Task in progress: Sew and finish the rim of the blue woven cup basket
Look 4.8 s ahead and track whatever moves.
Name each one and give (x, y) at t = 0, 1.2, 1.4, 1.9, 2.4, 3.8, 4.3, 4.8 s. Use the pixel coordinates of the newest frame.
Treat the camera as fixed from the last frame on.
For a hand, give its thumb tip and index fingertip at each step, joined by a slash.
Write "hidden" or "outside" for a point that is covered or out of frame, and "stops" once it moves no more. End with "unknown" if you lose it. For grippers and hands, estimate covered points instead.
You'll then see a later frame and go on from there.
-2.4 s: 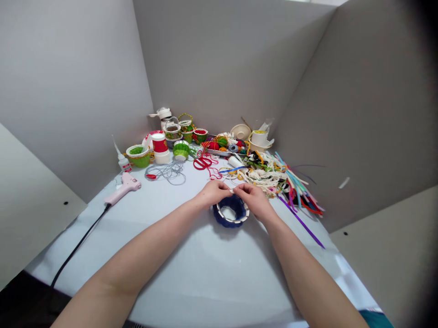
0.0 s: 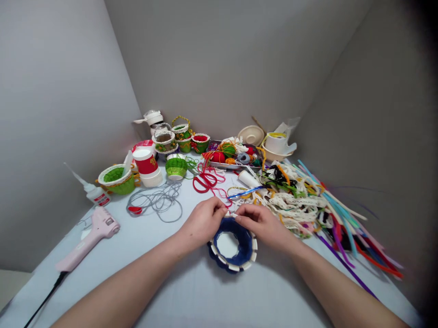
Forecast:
blue woven cup basket with white rim: (232, 243) (236, 249) (236, 249) (236, 248) (237, 249) (237, 250) (238, 250) (236, 257)
left hand: (225, 209)/(224, 215) (231, 217)/(233, 221) (232, 216)/(233, 220) (231, 215)/(232, 220) (233, 217)/(234, 220) (236, 223)/(233, 223) (227, 224)/(225, 223) (237, 226)/(237, 224)
right hand: (235, 217)/(236, 223) (246, 218)/(244, 223) (245, 220)/(244, 225) (253, 221)/(244, 218) (255, 224)/(244, 219) (244, 211)/(241, 225) (246, 223)/(247, 229) (241, 225)/(245, 234)

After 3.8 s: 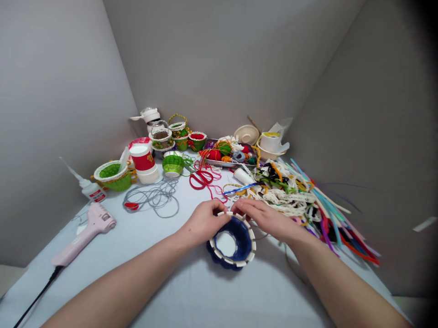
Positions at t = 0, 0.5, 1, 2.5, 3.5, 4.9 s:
blue woven cup basket with white rim: (231, 241) (232, 241) (230, 247) (214, 251) (221, 243) (223, 250)
left hand: (230, 216)/(228, 217) (222, 217)/(220, 217) (231, 219)/(232, 217) (225, 217)/(222, 217) (223, 215)/(225, 214) (229, 206)/(227, 219)
right hand: (238, 204)/(235, 218) (240, 216)/(241, 222) (235, 218)/(239, 227) (283, 170)/(277, 171) (237, 217)/(236, 222) (238, 218)/(239, 225)

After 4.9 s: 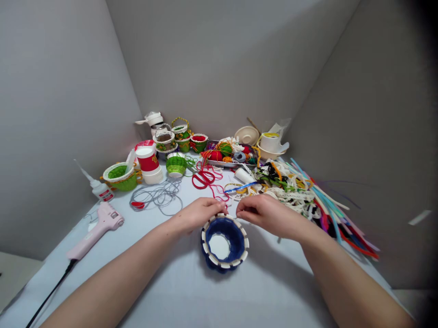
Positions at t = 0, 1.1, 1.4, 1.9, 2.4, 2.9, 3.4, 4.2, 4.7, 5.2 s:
left hand: (229, 202)/(228, 215) (228, 202)/(228, 212) (235, 220)/(232, 215) (229, 217)/(228, 222) (226, 216)/(225, 219) (225, 219)/(226, 220) (220, 209)/(218, 213) (226, 212)/(226, 216) (225, 211)/(225, 214) (223, 214)/(224, 212)
right hand: (238, 214)/(239, 220) (239, 210)/(241, 216) (240, 215)/(241, 221) (238, 220)/(239, 226) (246, 220)/(244, 228) (239, 223)/(235, 229) (235, 210)/(234, 216) (236, 210)/(235, 214) (243, 215)/(241, 221) (240, 217)/(236, 221)

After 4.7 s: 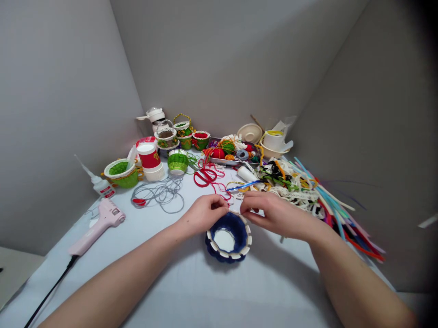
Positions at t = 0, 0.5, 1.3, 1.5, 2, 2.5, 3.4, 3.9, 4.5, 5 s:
right hand: (246, 214)/(245, 220) (243, 216)/(239, 220) (238, 213)/(236, 216) (235, 213)/(235, 214) (236, 208)/(234, 210) (233, 210)/(234, 215) (240, 213)/(240, 217) (238, 213)/(240, 218) (241, 211)/(243, 217) (239, 209)/(238, 212)

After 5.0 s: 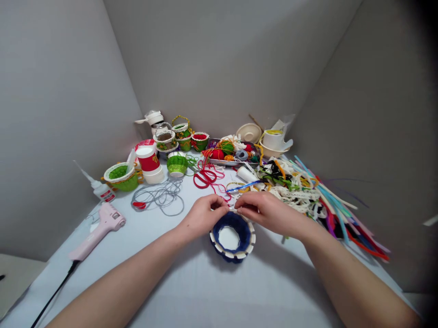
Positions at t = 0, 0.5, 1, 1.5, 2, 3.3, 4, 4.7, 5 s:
right hand: (238, 210)/(237, 214) (240, 213)/(239, 218) (246, 211)/(244, 217) (243, 213)/(242, 216) (241, 213)/(241, 218) (248, 212)/(247, 215) (248, 219)/(246, 224) (247, 214)/(243, 219) (246, 217)/(246, 223)

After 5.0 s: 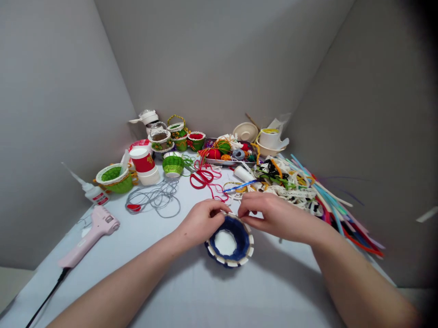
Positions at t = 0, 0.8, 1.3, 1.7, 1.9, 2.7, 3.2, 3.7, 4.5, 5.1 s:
left hand: (222, 216)/(231, 214) (224, 220)/(230, 218) (228, 215)/(226, 217) (226, 213)/(223, 216) (226, 213)/(224, 215) (218, 218)/(217, 220) (229, 218)/(227, 220) (226, 218)/(223, 219) (222, 218)/(220, 219) (228, 217)/(229, 220)
right hand: (244, 218)/(244, 224) (242, 220)/(240, 224) (245, 215)/(243, 220) (250, 218)/(248, 222) (250, 223)/(247, 229) (245, 220)/(241, 226) (237, 219)/(235, 224) (247, 221)/(244, 226) (251, 225)/(247, 232) (238, 224)/(237, 228)

